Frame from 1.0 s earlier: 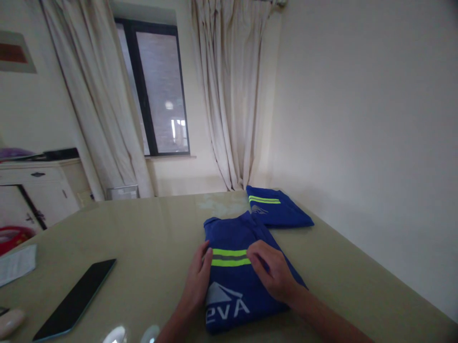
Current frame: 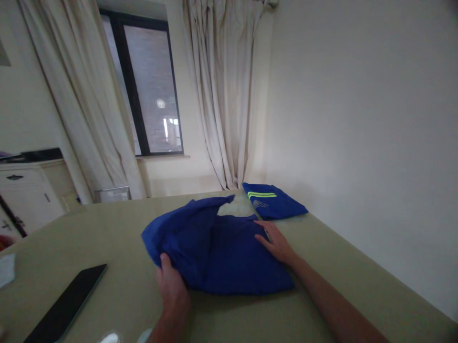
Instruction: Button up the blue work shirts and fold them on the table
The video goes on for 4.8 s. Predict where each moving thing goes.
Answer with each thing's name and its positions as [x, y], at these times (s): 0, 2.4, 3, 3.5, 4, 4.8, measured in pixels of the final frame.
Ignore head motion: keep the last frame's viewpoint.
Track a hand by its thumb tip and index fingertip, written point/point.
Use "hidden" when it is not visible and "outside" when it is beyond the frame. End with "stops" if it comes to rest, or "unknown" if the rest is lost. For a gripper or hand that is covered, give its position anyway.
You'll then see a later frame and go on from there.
blue work shirt with reflective stripes: [218, 250] [218, 254] [216, 264] [213, 264] [211, 245] [212, 249]
left hand: [169, 252]/[170, 247] outside/[141, 293] unknown
right hand: [256, 235]/[253, 222] [311, 255]/[299, 255] [291, 298]/[290, 292] [233, 338]/[224, 282] [216, 253]/[212, 238] [227, 308]/[222, 303]

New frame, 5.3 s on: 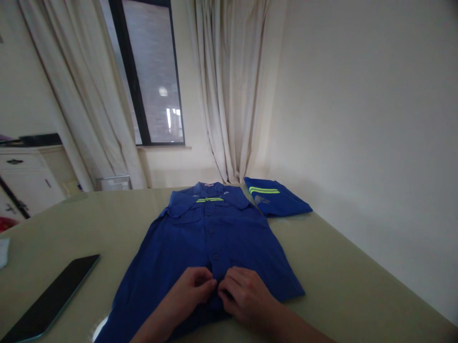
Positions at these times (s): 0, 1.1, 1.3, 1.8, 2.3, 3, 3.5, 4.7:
right hand: [222, 293]/[222, 295] [226, 283]/[223, 271] [225, 276]/[224, 275] [223, 269]/[223, 274] [223, 270]/[225, 276] [224, 272]/[224, 277] [226, 269]/[224, 274] [227, 267]/[229, 273]

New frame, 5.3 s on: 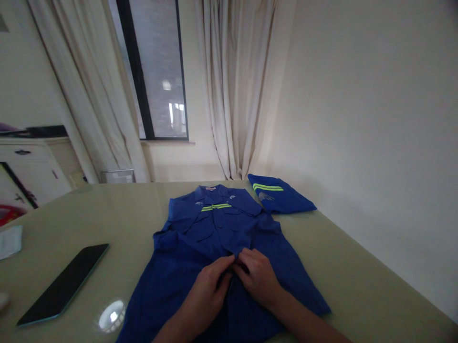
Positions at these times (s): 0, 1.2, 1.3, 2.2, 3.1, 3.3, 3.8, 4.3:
blue work shirt with reflective stripes: [222, 249] [216, 252] [216, 250] [217, 255] [218, 255] [217, 254] [216, 259] [215, 260]
left hand: [229, 272]/[237, 257] [208, 236]/[206, 247] [211, 234]/[210, 244] [217, 237]/[219, 244] [217, 237]/[220, 241] [211, 237]/[218, 232] [216, 283]/[220, 253] [210, 232]/[211, 238]
right hand: [233, 262]/[237, 268] [217, 250]/[216, 250] [219, 246]/[217, 247] [220, 242]/[218, 246] [218, 245]/[217, 249] [219, 239]/[222, 236] [223, 240]/[221, 233] [217, 241]/[216, 242]

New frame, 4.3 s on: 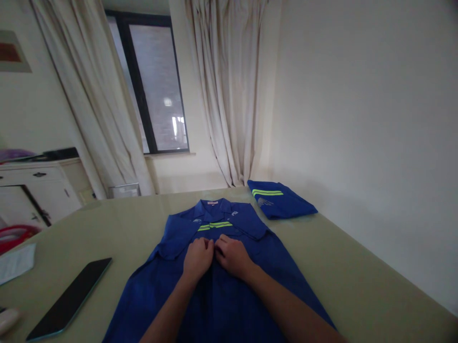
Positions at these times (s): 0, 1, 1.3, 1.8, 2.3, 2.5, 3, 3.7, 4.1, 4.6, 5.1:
blue work shirt with reflective stripes: [215, 271] [215, 272] [215, 274] [214, 276] [214, 273] [215, 275] [215, 276] [211, 278] [212, 277] [216, 276] [222, 281]
left hand: [209, 242]/[210, 248] [211, 244]/[217, 242] [217, 258]/[222, 245] [209, 239]/[212, 240] [210, 235]/[212, 236] [211, 234]/[214, 235] [211, 234]/[218, 233] [172, 240]/[176, 239] [165, 218]/[168, 211] [227, 254]/[226, 244] [242, 264]/[241, 276]
right hand: [216, 251]/[215, 252] [217, 244]/[215, 237] [221, 237]/[218, 232] [217, 239]/[216, 240] [216, 236]/[215, 237] [217, 234]/[216, 237] [219, 233]/[220, 233] [222, 234]/[221, 231] [223, 234]/[221, 231] [249, 239]/[242, 228] [309, 230]/[307, 221]

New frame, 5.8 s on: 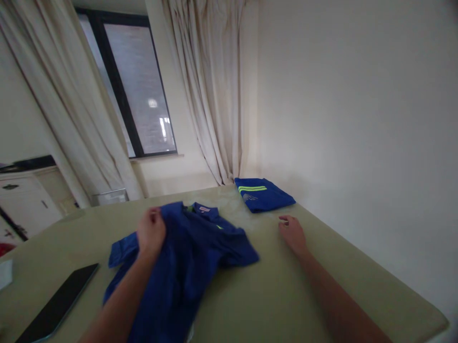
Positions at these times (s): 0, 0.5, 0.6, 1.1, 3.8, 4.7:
blue work shirt with reflective stripes: [180, 257] [139, 223] [124, 225] stops
blue work shirt with reflective stripes: [263, 194] [263, 194] [263, 193] [245, 211] [223, 262] [228, 264]
left hand: [159, 213]/[162, 213] [148, 242]/[148, 240] [155, 246]/[154, 238] [160, 238]/[155, 231] unknown
right hand: [282, 222]/[279, 218] [264, 221]/[261, 209] [258, 217]/[258, 202] [240, 238]/[227, 230] [279, 261]/[271, 240] [286, 294]/[273, 260]

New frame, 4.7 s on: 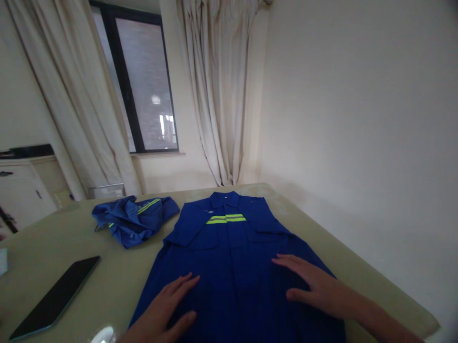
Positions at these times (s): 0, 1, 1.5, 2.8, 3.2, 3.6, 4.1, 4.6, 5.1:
blue work shirt with reflective stripes: [232, 262] [232, 257] [232, 248] [224, 227] [224, 231] [224, 232] [224, 230] stops
left hand: [190, 313]/[196, 281] [157, 231]/[156, 224] [233, 272]/[223, 245] [229, 246]/[228, 232] [228, 273]/[230, 254] [227, 267]/[230, 259] [229, 269]/[237, 266] [231, 258]/[234, 255] [225, 254]/[230, 254]
right hand: [289, 293]/[275, 261] [298, 208]/[301, 205] [243, 263]/[244, 240] [225, 239]/[225, 228] [229, 253]/[230, 254] [237, 274]/[230, 270] [240, 275]/[231, 262] [236, 254]/[231, 254] [230, 254]/[228, 253]

